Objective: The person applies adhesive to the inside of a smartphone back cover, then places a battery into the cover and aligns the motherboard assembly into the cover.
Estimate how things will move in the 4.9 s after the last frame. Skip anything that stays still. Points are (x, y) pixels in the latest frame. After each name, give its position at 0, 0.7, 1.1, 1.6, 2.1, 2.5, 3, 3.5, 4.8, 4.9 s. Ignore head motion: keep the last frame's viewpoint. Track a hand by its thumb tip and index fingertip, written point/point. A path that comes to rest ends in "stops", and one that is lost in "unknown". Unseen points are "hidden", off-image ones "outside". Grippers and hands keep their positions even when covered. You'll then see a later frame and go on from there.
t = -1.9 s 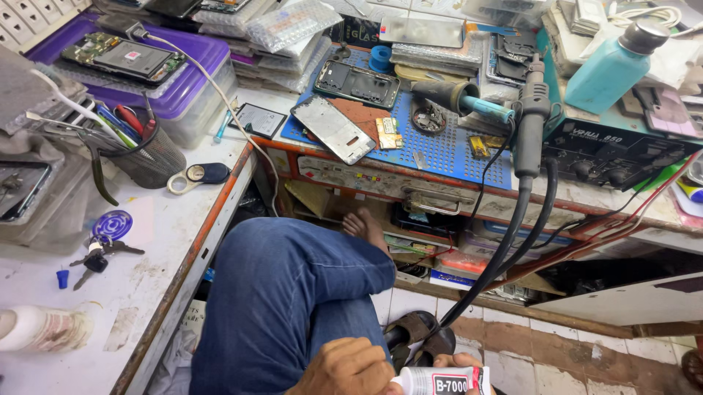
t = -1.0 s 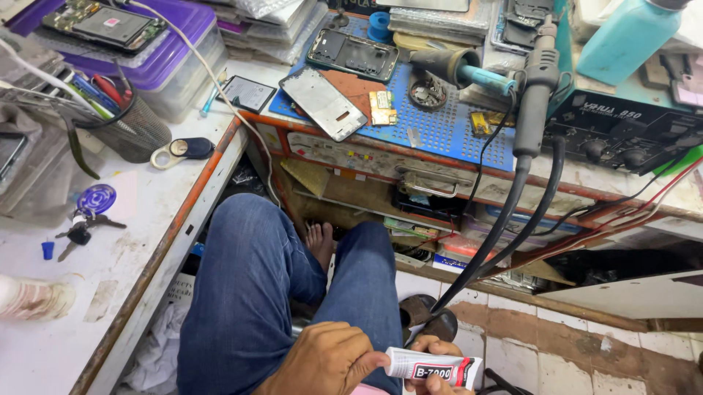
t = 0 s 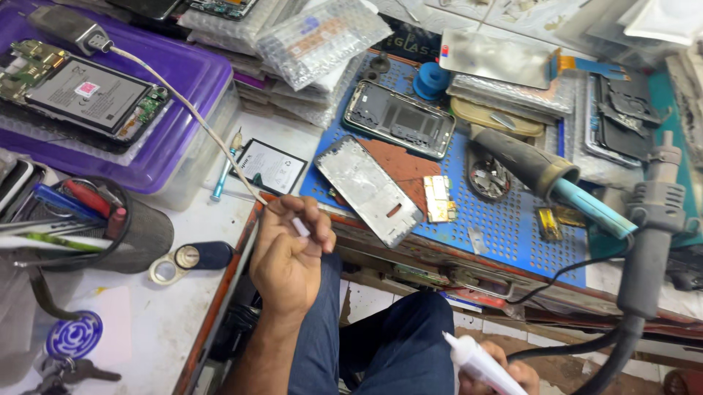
B-7000 glue tube: (487, 369) (432, 149) (417, 145) (423, 147) (425, 146) (425, 148) (422, 149) (418, 150) stops
left hand: (313, 236)/(310, 207) (349, 171)/(334, 140) (355, 166)/(338, 145) (363, 170)/(348, 151) stops
right hand: (496, 368)/(503, 343) (424, 151)/(420, 148) (406, 146)/(407, 147) (412, 148)/(413, 149) (414, 149)/(416, 151) (414, 149)/(417, 151) (410, 150)/(413, 150) (407, 154)/(409, 154) (406, 159)/(410, 159) (407, 160)/(412, 158)

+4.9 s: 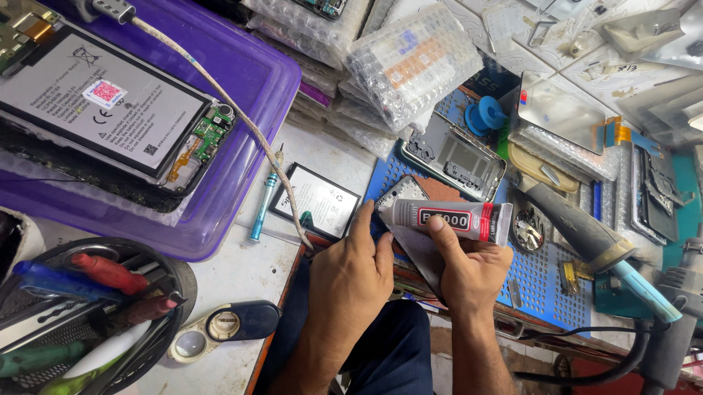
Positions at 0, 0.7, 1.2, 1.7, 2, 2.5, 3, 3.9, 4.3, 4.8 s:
B-7000 glue tube: (450, 218) (454, 229) (460, 227) (456, 228) (460, 228) (458, 232) (465, 242) (478, 267) (486, 279) (495, 293)
left hand: (390, 235)/(369, 202) (390, 236)/(368, 204) (392, 238)/(368, 202) (392, 237)/(368, 202) (392, 237)/(368, 202) (392, 238)/(368, 203) (392, 238)/(369, 203) (387, 255)/(407, 223) (398, 253)/(407, 225) (397, 256)/(409, 225)
right hand: (436, 223)/(440, 217) (439, 231)/(442, 228) (447, 230)/(448, 227) (442, 231)/(445, 229) (444, 231)/(446, 228) (443, 234)/(447, 231) (450, 246)/(455, 241) (461, 267)/(468, 260) (470, 281)/(479, 273) (477, 293)/(487, 285)

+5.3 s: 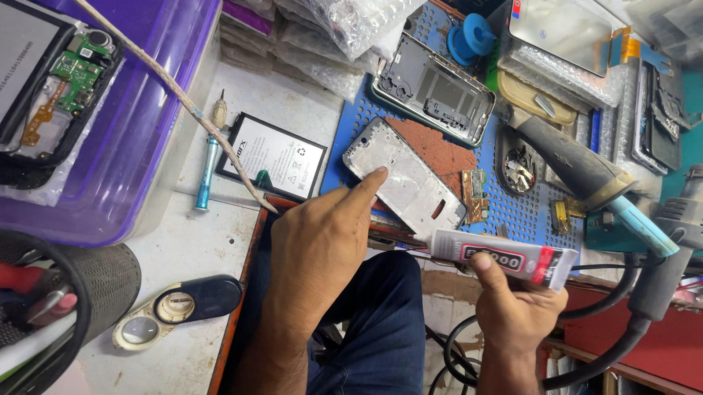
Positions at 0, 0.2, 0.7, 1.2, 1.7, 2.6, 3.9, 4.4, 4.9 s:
B-7000 glue tube: (500, 257) (496, 240) (489, 239) (494, 248) (502, 258) (513, 273) (557, 250) (472, 114) (456, 113)
right hand: (480, 253)/(490, 242) (480, 244)/(495, 231) (472, 243)/(486, 230) (478, 249)/(489, 238) (486, 261)/(497, 249) (498, 275)/(509, 263) (538, 251)/(550, 240) (456, 120)/(455, 114) (441, 115)/(437, 112)

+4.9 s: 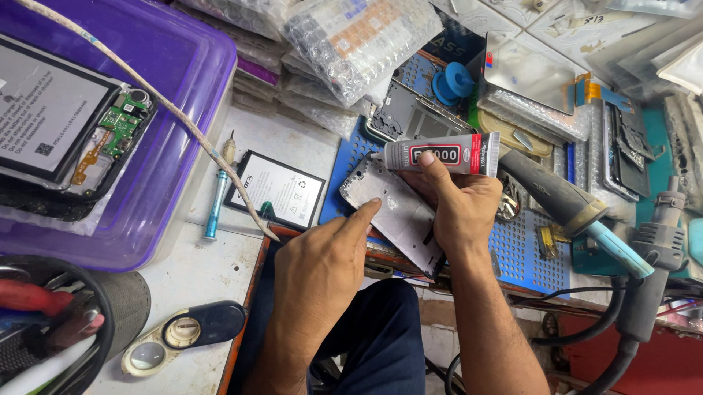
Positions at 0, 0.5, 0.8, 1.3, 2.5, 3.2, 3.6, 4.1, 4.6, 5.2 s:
B-7000 glue tube: (440, 155) (440, 153) (441, 154) (442, 159) (457, 182) (538, 290) (512, 294) (508, 294) (512, 285) (520, 272)
left hand: (366, 229)/(375, 201) (366, 229)/(375, 201) (366, 228)/(375, 201) (365, 230)/(377, 201) (365, 230)/(377, 201) (368, 234)/(382, 205) (371, 243)/(388, 218) stops
right hand: (427, 157)/(424, 154) (427, 156)/(423, 153) (428, 159)/(427, 149) (426, 164)/(430, 153) (443, 187)/(455, 167) (523, 285)/(535, 273) (495, 292)/(506, 279) (490, 293)/(499, 284) (495, 286)/(506, 275) (506, 271)/(514, 258)

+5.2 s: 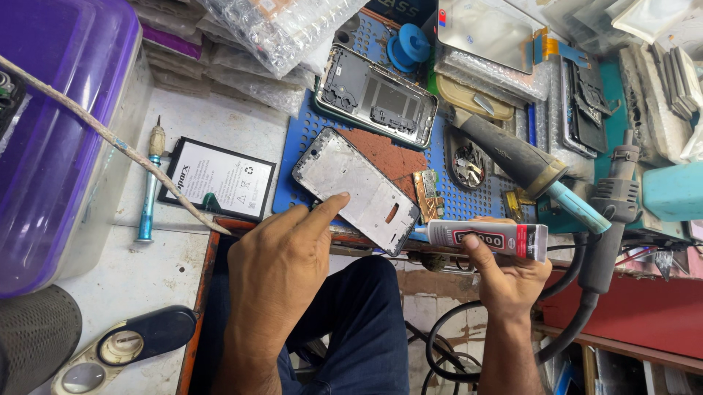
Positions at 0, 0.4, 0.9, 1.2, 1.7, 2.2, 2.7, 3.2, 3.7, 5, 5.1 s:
B-7000 glue tube: (485, 238) (490, 228) (493, 221) (492, 228) (421, 153) (402, 143) (402, 143) (407, 149) (412, 154) (424, 168) (424, 169)
right hand: (471, 239)/(479, 225) (476, 229)/(485, 217) (478, 221)/(486, 214) (472, 223)/(488, 210) (406, 163)/(413, 141) (385, 149)/(393, 126) (385, 150)/(394, 126) (391, 154)/(400, 131) (396, 160)/(405, 139) (408, 170)/(415, 150) (409, 170)/(416, 151)

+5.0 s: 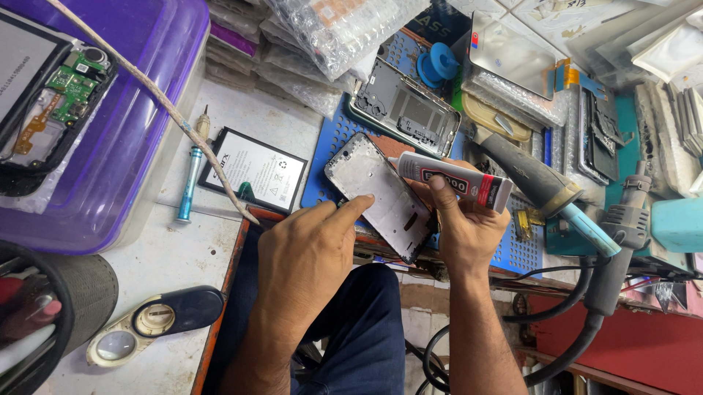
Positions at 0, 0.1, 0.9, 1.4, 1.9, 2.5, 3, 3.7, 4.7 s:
B-7000 glue tube: (453, 181) (453, 182) (457, 186) (462, 188) (460, 191) (466, 200) (473, 212) (489, 230) (503, 250)
right hand: (438, 182)/(445, 163) (438, 181)/(446, 164) (442, 188)/(449, 170) (446, 191)/(453, 174) (444, 193)/(452, 176) (449, 202)/(454, 185) (457, 212)/(465, 194) (472, 230)/(484, 213) (488, 249)/(499, 235)

